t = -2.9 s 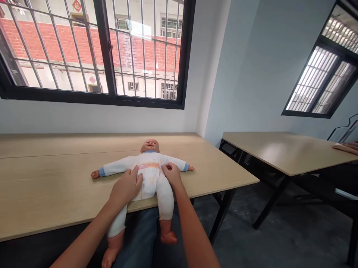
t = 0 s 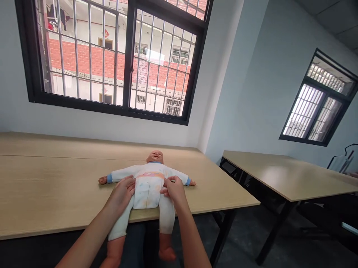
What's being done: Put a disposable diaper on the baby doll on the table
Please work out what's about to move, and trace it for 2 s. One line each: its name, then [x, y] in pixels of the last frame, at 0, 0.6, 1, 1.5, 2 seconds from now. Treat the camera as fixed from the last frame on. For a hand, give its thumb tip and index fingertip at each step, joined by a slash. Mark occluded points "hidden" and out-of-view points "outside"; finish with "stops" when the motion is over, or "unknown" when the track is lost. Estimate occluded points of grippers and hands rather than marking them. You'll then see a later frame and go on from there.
left hand: [136, 180]/[136, 174] [139, 185]/[139, 181] [143, 190]/[142, 179] [141, 190]/[138, 183] [136, 201]/[140, 184]
right hand: [164, 179]/[167, 179] [163, 184]/[164, 183] [160, 184]/[161, 183] [169, 186]/[170, 188] [165, 195]/[167, 194]

